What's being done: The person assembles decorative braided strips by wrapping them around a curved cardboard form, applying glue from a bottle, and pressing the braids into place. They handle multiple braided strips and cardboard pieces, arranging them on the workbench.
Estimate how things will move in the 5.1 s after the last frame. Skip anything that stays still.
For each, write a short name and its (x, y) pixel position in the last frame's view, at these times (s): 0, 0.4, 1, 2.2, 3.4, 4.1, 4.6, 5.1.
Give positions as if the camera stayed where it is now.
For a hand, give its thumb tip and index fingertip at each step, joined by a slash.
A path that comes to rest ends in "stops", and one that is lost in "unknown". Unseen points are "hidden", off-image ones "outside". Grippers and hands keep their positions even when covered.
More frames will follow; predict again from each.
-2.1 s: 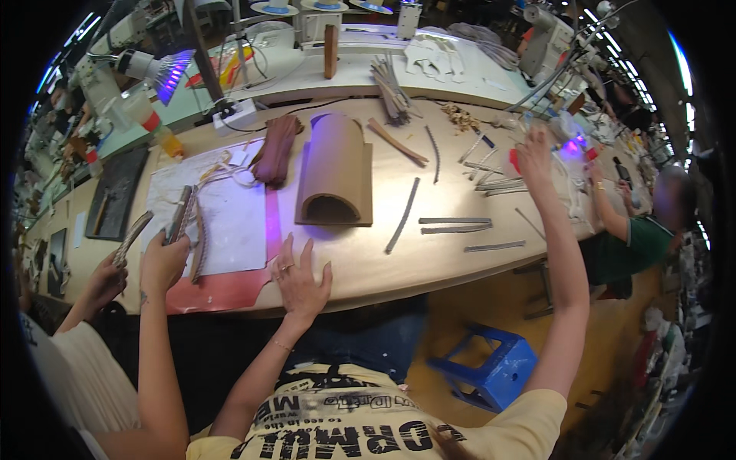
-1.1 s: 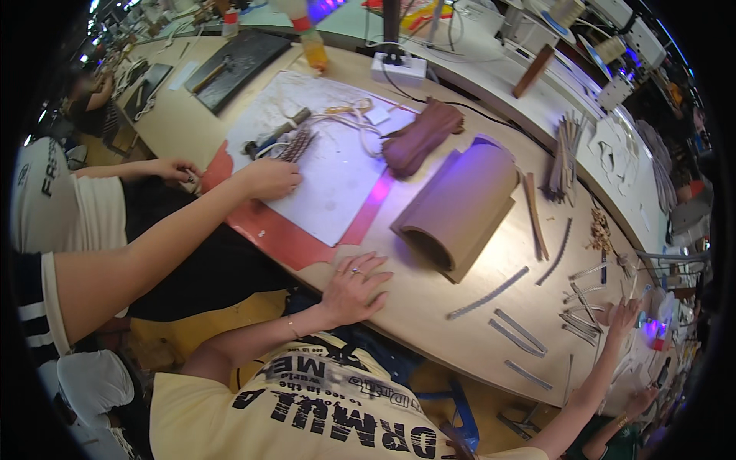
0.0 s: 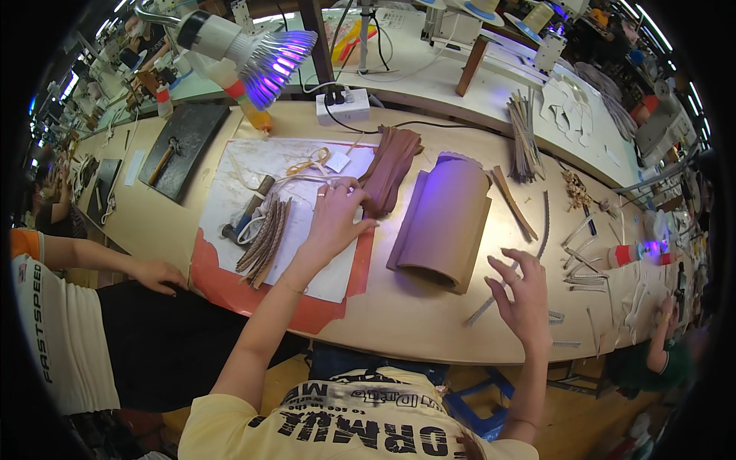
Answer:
flat brown leather strip: hidden hidden hidden (397, 159) (489, 282) (444, 237) (441, 236) (440, 224)
silver braided strip: (485, 306) (485, 306) (485, 306) (485, 306) (485, 306) (500, 286) (522, 236) (439, 165)
left hand: (371, 216)/(366, 198) (363, 217)/(367, 208) (364, 202)/(369, 200) (377, 214)/(373, 201) (428, 276)/(427, 279) (414, 216)/(418, 213) (415, 223)/(413, 205) (420, 218)/(419, 206)
right hand: (493, 282)/(492, 260) (410, 222)/(404, 200) (382, 206)/(389, 209) (418, 115)/(412, 124) (553, 284)/(533, 293) (480, 319)/(472, 306) (510, 215)/(501, 211) (413, 149)/(404, 154)

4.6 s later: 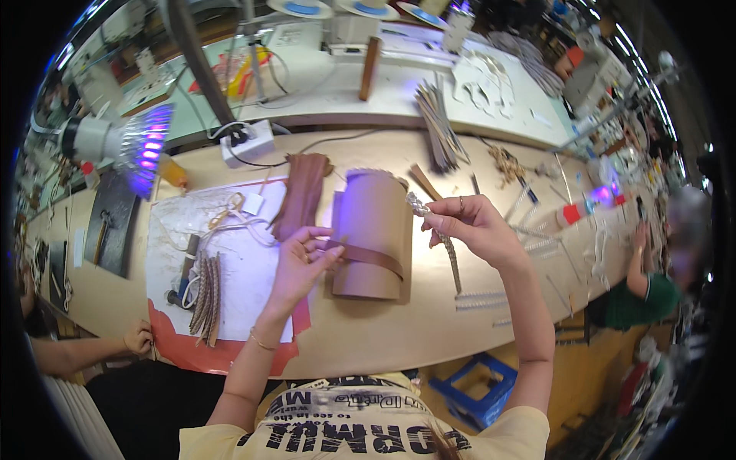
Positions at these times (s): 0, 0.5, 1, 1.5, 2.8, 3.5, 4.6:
flat brown leather strip: (368, 255) (363, 245) (376, 243) (383, 221) (362, 226) stops
silver braided strip: (446, 242) (355, 196) (457, 247) (487, 256) (376, 220) (371, 222) (373, 225)
left hand: (338, 250)/(332, 231) (341, 245)/(339, 231) (358, 245)/(357, 232) (364, 224)/(360, 216) (341, 225)/(339, 216) (341, 227)/(340, 217) (333, 223)/(335, 220)
right hand: (429, 222)/(420, 219) (309, 184)/(304, 190) (430, 229)/(424, 235) (480, 243)/(469, 242) (358, 215)/(362, 216) (355, 215)/(358, 217) (364, 219)/(374, 217)

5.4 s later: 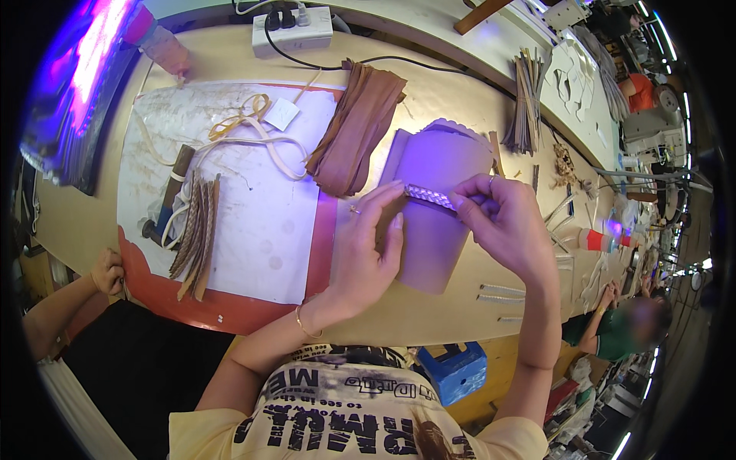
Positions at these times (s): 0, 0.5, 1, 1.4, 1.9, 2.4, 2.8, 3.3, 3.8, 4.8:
flat brown leather strip: (444, 209) (444, 210) (445, 212) (448, 216) (436, 214) (423, 211) (426, 212) (420, 210) (436, 216) (459, 219)
silver braided strip: (444, 201) (445, 204) (446, 207) (452, 211) (440, 211) (426, 207) (429, 208) (422, 205) (438, 212) (461, 216)
left hand: (397, 218)/(400, 189) (400, 221)/(392, 174) (408, 224)/(408, 180) (400, 221)/(415, 195) (383, 220)/(399, 192) (378, 214)/(392, 187) (382, 213)/(394, 182) (383, 213)/(393, 182) (380, 211)/(387, 181) (445, 272)/(411, 184)
right hand: (456, 200)/(457, 196) (456, 202)/(458, 200) (457, 207)/(458, 206) (476, 226)/(483, 231) (471, 225)/(466, 237) (456, 221)/(450, 231) (459, 215)/(446, 229) (448, 213)/(437, 226) (468, 234)/(488, 225) (446, 265)/(496, 215)

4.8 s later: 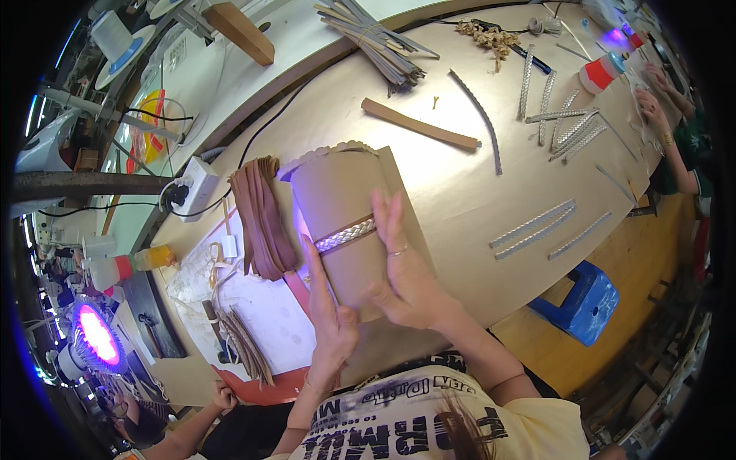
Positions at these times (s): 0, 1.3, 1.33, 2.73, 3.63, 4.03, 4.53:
flat brown leather strip: (348, 238) (350, 221) (349, 222) (273, 300) (248, 358) (259, 319) (259, 325)
silver braided strip: (348, 233) (347, 215) (346, 217) (271, 302) (248, 360) (256, 318) (257, 324)
left hand: (347, 303)/(306, 236) (311, 229)/(280, 222) (312, 226)/(281, 218) (224, 260)/(176, 245) (239, 351)/(208, 337) (258, 314)/(234, 304) (247, 287)/(238, 280)
right hand: (357, 291)/(400, 191) (399, 202)/(439, 142) (394, 199)/(431, 139) (331, 338)/(322, 255) (330, 373)/(301, 312) (382, 368)/(356, 316) (458, 294)/(462, 294)

